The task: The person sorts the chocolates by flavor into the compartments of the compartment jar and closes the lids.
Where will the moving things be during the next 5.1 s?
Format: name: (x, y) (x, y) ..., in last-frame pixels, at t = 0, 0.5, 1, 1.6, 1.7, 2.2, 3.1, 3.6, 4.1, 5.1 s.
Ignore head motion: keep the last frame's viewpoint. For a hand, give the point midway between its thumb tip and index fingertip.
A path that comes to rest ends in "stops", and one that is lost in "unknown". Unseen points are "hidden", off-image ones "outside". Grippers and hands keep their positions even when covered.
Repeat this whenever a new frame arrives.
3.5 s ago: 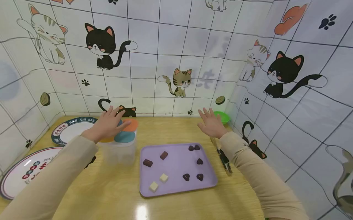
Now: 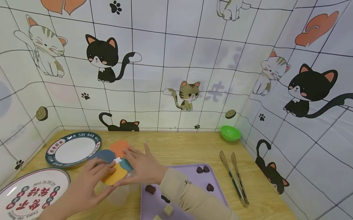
clear compartment jar with colored flip lids: (119, 175) (116, 177) (116, 176) (121, 170) stops
metal tongs: (236, 178) (236, 178) (236, 178) (236, 178) (237, 177) (239, 172) (191, 181) (190, 182) (187, 168) (164, 163)
brown rectangular chocolate: (169, 179) (169, 179) (169, 179) (169, 179) (169, 179) (169, 179) (169, 179) (168, 178) (176, 177) (146, 159)
left hand: (119, 178) (114, 162) (113, 166) (118, 161) stops
right hand: (121, 168) (122, 157) (126, 155) (227, 165) (232, 173) (237, 176) (196, 192) (193, 191) (191, 177) (176, 172)

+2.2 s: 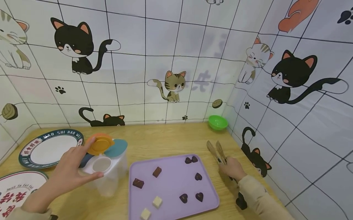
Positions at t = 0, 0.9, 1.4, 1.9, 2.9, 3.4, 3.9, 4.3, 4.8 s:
metal tongs: (223, 164) (175, 180) (174, 180) (171, 165) (150, 162) (124, 158) (155, 177) (155, 187) (156, 188)
brown rectangular chocolate: (157, 172) (157, 172) (156, 172) (164, 171) (130, 155) hidden hidden hidden hidden
right hand: (224, 164) (184, 184) (181, 183) (178, 170) (162, 167) (141, 163) (165, 179) (165, 190) (166, 189)

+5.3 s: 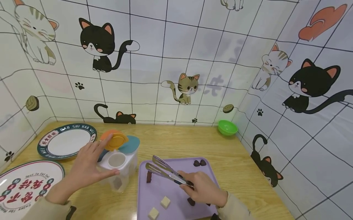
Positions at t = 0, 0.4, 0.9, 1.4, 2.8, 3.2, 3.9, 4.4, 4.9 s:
metal tongs: (172, 174) (169, 183) (168, 182) (150, 162) (237, 176) (235, 181) (235, 184) stops
brown rectangular chocolate: (149, 177) (149, 177) (149, 174) (128, 149) hidden hidden hidden hidden hidden
right hand: (180, 181) (177, 187) (176, 185) (162, 168) (241, 180) (237, 187) (226, 168) (152, 153) (123, 149)

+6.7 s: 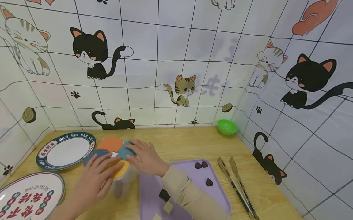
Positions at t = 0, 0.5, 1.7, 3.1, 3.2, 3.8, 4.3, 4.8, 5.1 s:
metal tongs: (239, 186) (239, 186) (239, 186) (239, 180) (240, 180) (213, 186) (192, 213) (186, 195) (159, 179)
white square chocolate: (168, 208) (168, 208) (168, 208) (168, 208) (168, 208) (168, 208) (168, 208) (161, 185) (132, 166)
left hand: (121, 169) (108, 170) (114, 168) stops
right hand: (126, 153) (122, 178) (164, 165) (247, 184) (248, 184) (223, 193) (203, 217) (197, 202) (172, 185)

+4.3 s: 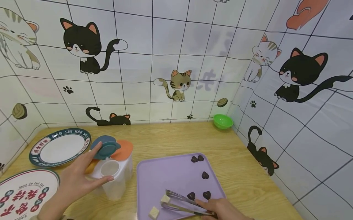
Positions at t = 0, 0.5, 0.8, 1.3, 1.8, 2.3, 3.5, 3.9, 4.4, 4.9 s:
metal tongs: (189, 205) (183, 188) (156, 172) (158, 171) (178, 206) (177, 187) (193, 169) (185, 183) (180, 175) (136, 163)
white square chocolate: (165, 200) (158, 179) (129, 161) hidden hidden hidden hidden hidden hidden hidden
white square chocolate: (154, 212) (154, 212) (154, 212) (154, 212) (154, 212) (163, 190) (165, 178) (165, 178) (156, 170) hidden
right hand: (199, 208) (193, 195) (169, 178) (171, 179) (188, 207) (190, 191) (203, 174) (197, 184) (191, 178) (155, 167)

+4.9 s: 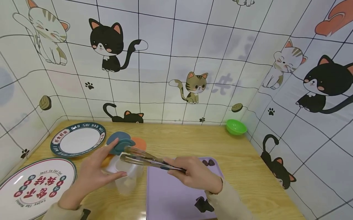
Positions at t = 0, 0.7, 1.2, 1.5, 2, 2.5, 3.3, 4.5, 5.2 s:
clear compartment jar with colored flip lids: (126, 164) (126, 163) (125, 164) (126, 164) (126, 164) (125, 165) (123, 166) (118, 168) (127, 168)
metal tongs: (153, 161) (212, 160) (243, 179) (243, 186) stops
right hand: (168, 167) (221, 167) (250, 184) (246, 186) (179, 156) (132, 155) (129, 166) (125, 175) (135, 151)

